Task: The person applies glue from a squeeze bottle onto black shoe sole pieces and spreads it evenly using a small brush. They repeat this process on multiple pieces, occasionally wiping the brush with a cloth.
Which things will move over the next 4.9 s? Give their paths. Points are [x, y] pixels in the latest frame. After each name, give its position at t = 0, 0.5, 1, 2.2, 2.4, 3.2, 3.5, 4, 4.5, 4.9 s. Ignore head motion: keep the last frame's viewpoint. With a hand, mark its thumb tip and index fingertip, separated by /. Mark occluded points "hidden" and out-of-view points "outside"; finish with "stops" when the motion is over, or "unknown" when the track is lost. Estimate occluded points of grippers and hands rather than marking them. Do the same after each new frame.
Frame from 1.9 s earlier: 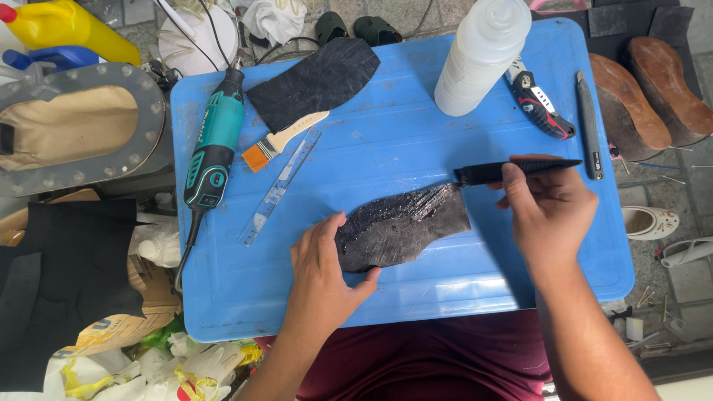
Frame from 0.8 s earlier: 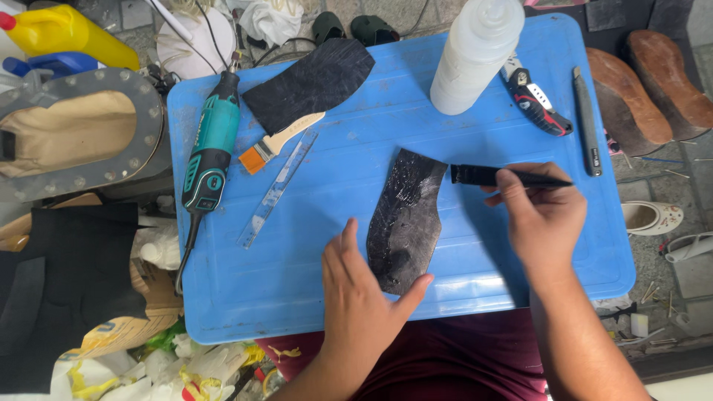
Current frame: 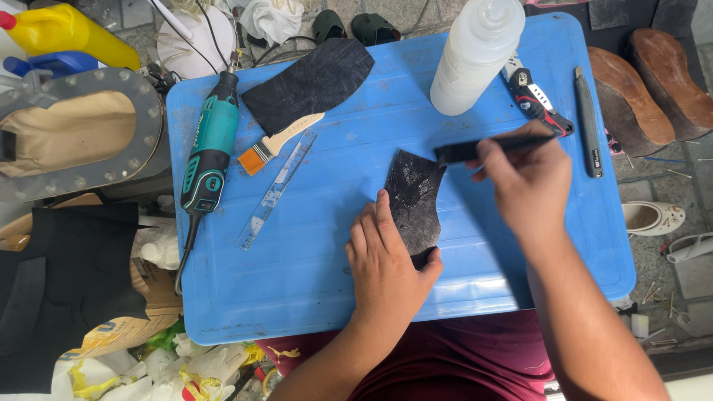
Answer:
black shoe sole piece: [411, 212] [409, 210] [397, 204] [377, 213] stops
small black brush: [492, 146] [465, 172] [531, 146] [456, 128] [481, 130] [477, 130] [471, 132] [475, 135] [496, 165] [514, 193]
white squeeze glue bottle: [475, 58] [475, 58] [475, 58] [463, 55] [470, 76] [434, 100] [428, 102] [432, 105] [450, 136] [467, 160]
left hand: [435, 252]/[379, 193] [435, 250]/[376, 193] [423, 240]/[358, 190] [347, 244]/[328, 132] [350, 239]/[324, 133] stops
right hand: [476, 144]/[481, 150] [471, 165]/[477, 171] [528, 140]/[540, 138] [504, 61]/[451, 57] [498, 78]/[476, 78] [427, 125]/[479, 80] [421, 126]/[472, 80] [425, 130]/[477, 86] [444, 158]/[497, 115] [461, 182]/[509, 139]

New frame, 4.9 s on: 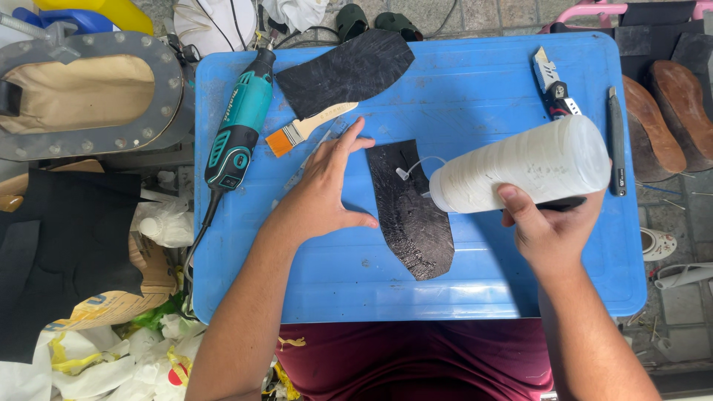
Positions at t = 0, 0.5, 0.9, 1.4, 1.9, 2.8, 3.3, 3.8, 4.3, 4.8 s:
black shoe sole piece: [410, 209] [410, 209] [410, 209] [410, 209] [410, 209] [397, 189] [402, 196] [407, 189] [412, 188] [415, 185]
small black brush: [557, 204] [571, 238] [578, 265] [561, 264] [521, 225] [505, 174] [479, 147] [493, 159] [515, 171] [514, 170]
white squeeze glue bottle: [519, 166] [532, 200] [539, 225] [523, 226] [512, 175] [540, 71] stops
left hand: [375, 232]/[359, 122] [373, 230]/[362, 123] [372, 230]/[364, 126] [373, 229]/[363, 124] [373, 229]/[363, 125] [431, 215]/[385, 130] [424, 239]/[373, 164] [421, 235]/[369, 165] [431, 221]/[377, 155] [432, 222]/[378, 154]
right hand: [504, 187]/[556, 150] [516, 219]/[546, 188] [523, 244]/[548, 215] [510, 245]/[546, 208] [542, 171]/[512, 175] [571, 111]/[487, 124] [497, 138]/[484, 140] [495, 146]/[493, 151] [514, 160]/[512, 164] [513, 156]/[512, 163]

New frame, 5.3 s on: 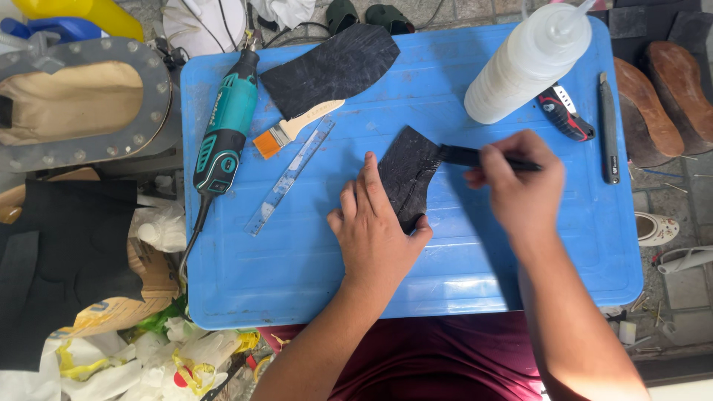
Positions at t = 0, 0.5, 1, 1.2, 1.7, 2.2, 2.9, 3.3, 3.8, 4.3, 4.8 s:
black shoe sole piece: [403, 186] [403, 189] [412, 213] [412, 213] [416, 225] [414, 224] [418, 220] [419, 222] [421, 219] [423, 222] [426, 227]
small black brush: [488, 159] [481, 183] [489, 180] [484, 177] [443, 193] [444, 180] [492, 168] [520, 169] [477, 197] [495, 205] [571, 182]
left hand: [425, 221]/[367, 158] [429, 221]/[368, 161] [382, 214]/[357, 151] [372, 189]/[391, 113] [363, 247]/[389, 138] [361, 238]/[393, 145] [358, 245]/[392, 155] [361, 250]/[393, 174] [365, 258]/[384, 183] [374, 285]/[379, 190] [385, 270]/[376, 186]
right hand: [490, 146]/[490, 154] [479, 173]/[481, 180] [485, 182]/[489, 171] [475, 184]/[477, 167] [439, 202]/[445, 196] [450, 179]/[465, 183] [474, 178]/[485, 179] [497, 175]/[502, 176] [487, 195]/[499, 197] [491, 215]/[504, 216] [549, 181]/[558, 184]

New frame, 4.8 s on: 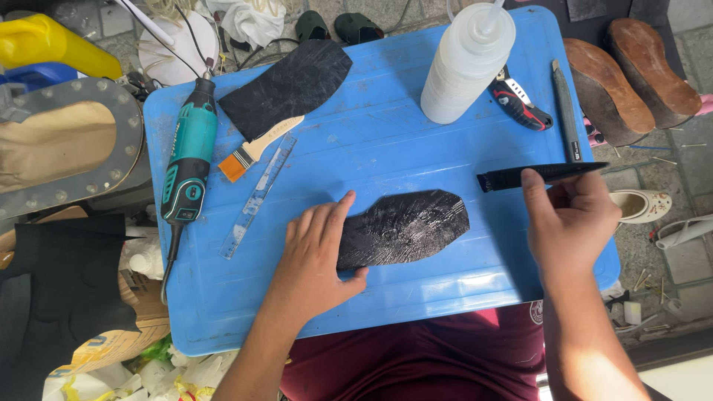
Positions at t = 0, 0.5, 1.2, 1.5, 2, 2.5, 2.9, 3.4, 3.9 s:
black shoe sole piece: [399, 229] [405, 220] [407, 207] [399, 194] stops
small black brush: [539, 174] [517, 179] [542, 174] [494, 180] [453, 208] [466, 221] [448, 215] [409, 266] [399, 226]
left hand: [366, 275]/[348, 193] [395, 274]/[343, 210] [413, 260]/[353, 213] [407, 246]/[346, 203] [397, 277]/[332, 210] [386, 255]/[329, 197] [387, 255]/[329, 197] [382, 254]/[331, 193] [379, 254]/[331, 197]
right hand: [517, 174]/[527, 177] [504, 177]/[520, 179] [515, 171]/[526, 176] [483, 184]/[492, 175] [454, 219]/[440, 198] [459, 235]/[448, 209] [458, 233]/[439, 211] [416, 255]/[399, 235] [412, 245]/[393, 228]

